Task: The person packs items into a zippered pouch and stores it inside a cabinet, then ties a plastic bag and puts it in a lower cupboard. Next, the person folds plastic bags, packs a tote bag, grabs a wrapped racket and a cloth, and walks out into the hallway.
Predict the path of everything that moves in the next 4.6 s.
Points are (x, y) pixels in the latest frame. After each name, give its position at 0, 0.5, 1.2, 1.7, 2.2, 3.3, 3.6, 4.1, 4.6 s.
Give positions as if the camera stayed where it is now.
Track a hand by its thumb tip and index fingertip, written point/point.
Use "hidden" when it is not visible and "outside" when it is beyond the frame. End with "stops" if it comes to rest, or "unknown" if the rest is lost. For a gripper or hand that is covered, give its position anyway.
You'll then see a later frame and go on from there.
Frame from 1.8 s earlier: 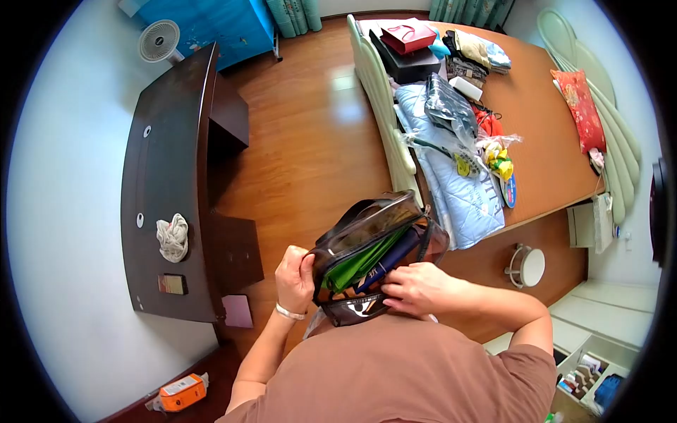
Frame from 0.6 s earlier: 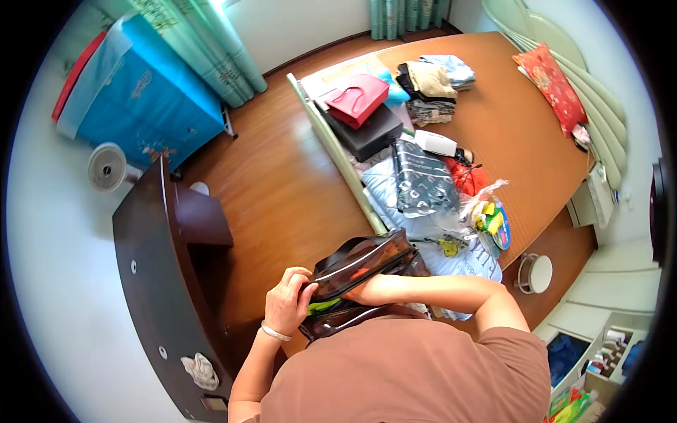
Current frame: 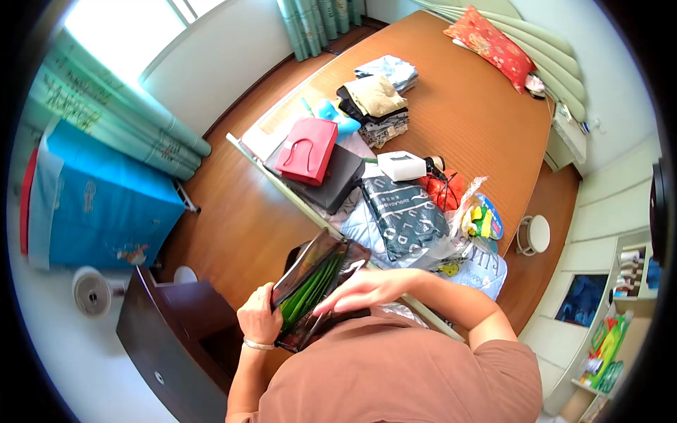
translucent brown zippered pouch: (319, 286) (279, 225) (275, 219) (272, 232) (277, 235) (386, 197) (383, 195) (368, 199) (371, 191)
dark teal printed plastic package: (404, 218) (399, 216) (396, 217) (388, 215) (385, 209) (419, 281) (427, 251) (407, 253) (397, 240)
left hand: (275, 296)/(273, 288) (236, 222)/(239, 210) (237, 233)/(233, 222) (235, 242)/(231, 234) (239, 239)/(236, 231) (360, 207)/(353, 194) (366, 212)/(359, 198) (388, 210)/(391, 186) (363, 230)/(365, 198)
right hand: (341, 310)/(323, 312) (414, 220)/(432, 213) (407, 216)/(430, 207) (409, 218)/(421, 204) (403, 214)/(399, 224) (469, 270)/(463, 276) (467, 237)/(462, 243) (421, 234)/(417, 245) (427, 231)/(426, 231)

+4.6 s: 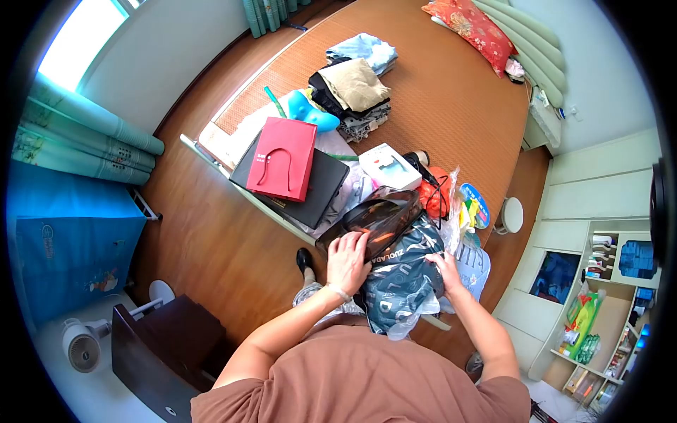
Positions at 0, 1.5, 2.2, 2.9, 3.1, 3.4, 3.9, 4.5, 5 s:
translucent brown zippered pouch: (372, 222) (372, 221) (352, 254) (347, 253) (354, 249) (376, 246) (374, 239) (362, 242) (363, 242)
dark teal printed plastic package: (404, 275) (408, 289) (464, 254) stops
pink zebra-striped headband: hidden hidden (410, 212) (396, 209) (412, 201) (481, 226) (381, 259) (360, 265) hidden
left hand: (366, 265)/(368, 232) (350, 244)/(344, 232) (310, 264)/(308, 260) (315, 270)/(311, 267) (326, 264)/(321, 262) (355, 261)/(350, 260) (355, 249)/(348, 249) (344, 262)/(337, 257) (354, 254)/(341, 247)
right hand: (429, 256)/(427, 255) (425, 267)/(422, 264) (479, 266)/(474, 266) (397, 229)/(398, 220) (413, 212)/(415, 208) (511, 214)/(508, 210) (395, 291)/(396, 288) (400, 195)/(395, 199) (403, 172)/(403, 177)

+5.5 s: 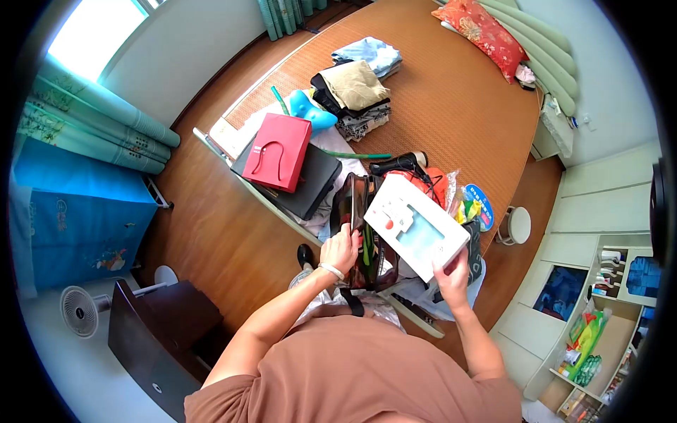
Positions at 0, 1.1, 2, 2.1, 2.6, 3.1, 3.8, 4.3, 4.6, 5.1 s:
translucent brown zippered pouch: (364, 235) (356, 233) (357, 217) (354, 215) (354, 215) (341, 210) (345, 213) (366, 225) (359, 215) (355, 205)
white product box: (416, 226) (352, 259) (351, 217) (351, 217) (334, 225) (336, 213) (331, 226) (356, 239) (350, 231) (353, 218)
left hand: (357, 232)/(348, 230) (346, 257)/(342, 240) (325, 219)/(323, 203) (323, 217)/(322, 200) (326, 233)/(337, 236) (346, 230)/(351, 219) (343, 223)/(351, 216) (363, 242)/(372, 206) (357, 231)/(364, 204) (296, 104)/(285, 89)
right hand: (433, 260)/(454, 237) (348, 236)/(364, 209) (385, 234)/(391, 226) (377, 226)/(383, 221) (386, 221)/(386, 228) (354, 238)/(360, 216) (352, 253)/(355, 249) (374, 249)/(388, 224) (380, 238)/(390, 213) (377, 227)/(390, 202)

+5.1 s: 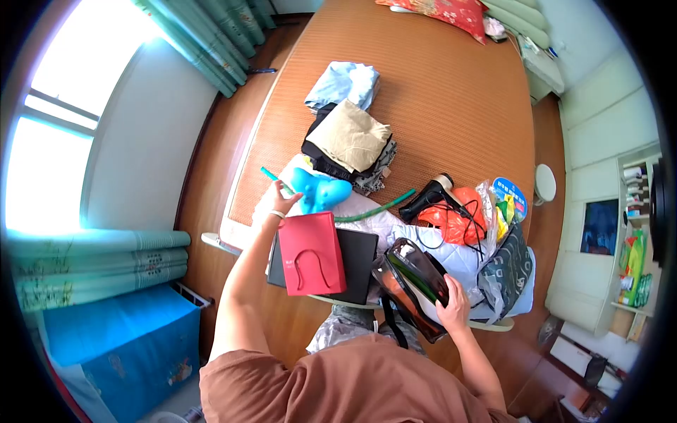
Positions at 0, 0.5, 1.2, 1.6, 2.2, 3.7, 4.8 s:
translucent brown zippered pouch: (415, 288) (420, 283) (430, 283) (431, 285) (430, 300) (426, 286) (443, 313)
blue neck stretcher: (319, 191) (317, 190) (431, 306) (433, 309) (399, 268) (324, 203) (324, 203)
green flexible massage stick: (344, 220) (344, 220) (344, 220) (344, 220) (344, 220) (354, 217) (455, 319)
left hand: (303, 194)/(280, 178) (307, 179)/(300, 173) (393, 331)/(400, 327) (400, 321)/(412, 309) (355, 290)/(357, 270) (357, 223)/(353, 218) (522, 357)/(509, 312)
right hand: (441, 299)/(448, 275) (440, 293)/(450, 271) (453, 286)/(455, 271) (454, 290)/(457, 275) (446, 303)/(460, 281) (441, 320)/(455, 302) (444, 313)/(419, 294)

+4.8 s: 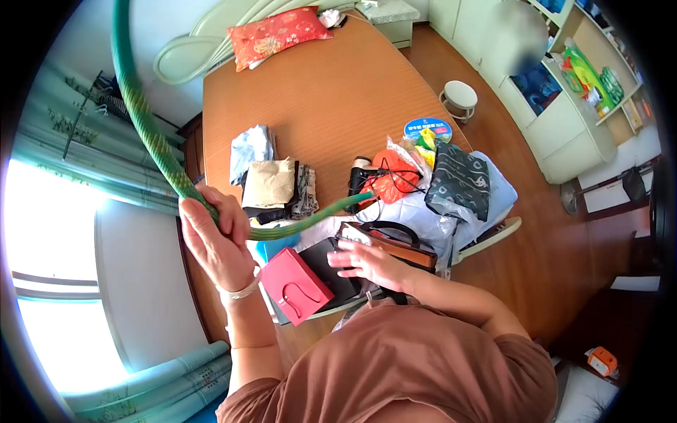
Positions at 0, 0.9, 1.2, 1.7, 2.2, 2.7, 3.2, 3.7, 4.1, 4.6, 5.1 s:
translucent brown zippered pouch: (387, 249) (387, 249) (380, 250) (391, 239) (391, 239) (390, 253) (394, 250) (394, 253) (400, 244) stops
green flexible massage stick: (217, 217) (421, 252) (438, 241) (398, 259) (408, 263) (407, 262) (384, 239) (386, 246) (392, 245) (388, 240) (382, 238)
left hand: (183, 201)/(219, 196) (394, 263)/(403, 271) (362, 259)/(366, 249) (377, 244)/(382, 219) (392, 236)/(386, 229) (387, 252)/(380, 240) (364, 253)/(365, 242) (356, 235)/(357, 224) (364, 231)/(373, 216) (363, 224)/(369, 208) (363, 224)/(368, 210)
right hand: (356, 245)/(338, 247) (433, 194)/(417, 191) (430, 230)/(425, 234) (383, 273)/(381, 264) (395, 275)/(394, 265) (403, 260)/(399, 248) (390, 241)/(387, 234) (395, 254)/(383, 238) (402, 252)/(391, 242) (391, 248)/(382, 228) (381, 242)/(378, 235)

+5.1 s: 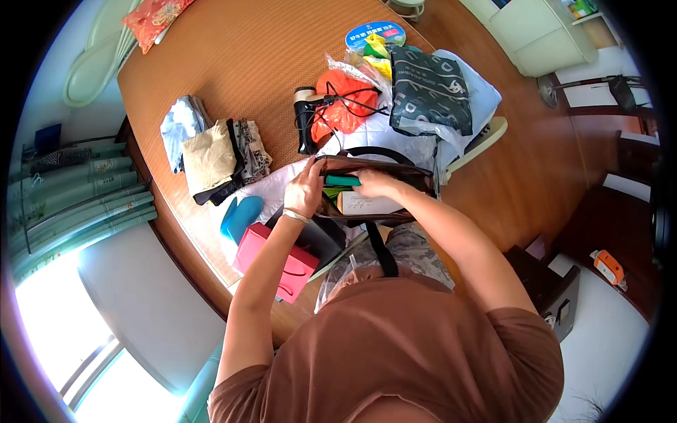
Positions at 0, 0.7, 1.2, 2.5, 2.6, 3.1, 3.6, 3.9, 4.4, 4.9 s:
translucent brown zippered pouch: (376, 190) (381, 205) (372, 221) (380, 207) (376, 208) (372, 201) (378, 197) (379, 191) (369, 199) (369, 199)
dark teal printed plastic package: (431, 93) (431, 93) (431, 93) (335, 19) (320, 32) (299, 75) stops
green flexible massage stick: (351, 181) (353, 202) hidden hidden hidden hidden hidden hidden hidden hidden
yellow and green plastic bag: (376, 47) (376, 47) (376, 47) (376, 47) (376, 47) (376, 47) (388, 51) (419, 53) (391, 144) (372, 178)
small folded yellow plastic bag: hidden hidden (382, 65) (382, 65) (382, 65) (382, 65) (385, 67) (431, 70) (419, 188) (442, 162)
left hand: (321, 177)/(322, 159) (330, 198)/(324, 167) (321, 209)/(314, 187) (380, 226)/(370, 198) (381, 227)/(369, 200) (381, 220)/(368, 197) (380, 224)/(372, 198) (378, 193)/(367, 175) (376, 149)/(376, 142) (340, 160)/(362, 142)
right hand: (351, 187)/(345, 178) (360, 213)/(364, 198) (446, 163)/(454, 144) outside outside (379, 53)/(382, 46) (387, 63)/(388, 62) (443, 57)/(428, 55) (435, 176)/(417, 176) (431, 137)/(415, 152)

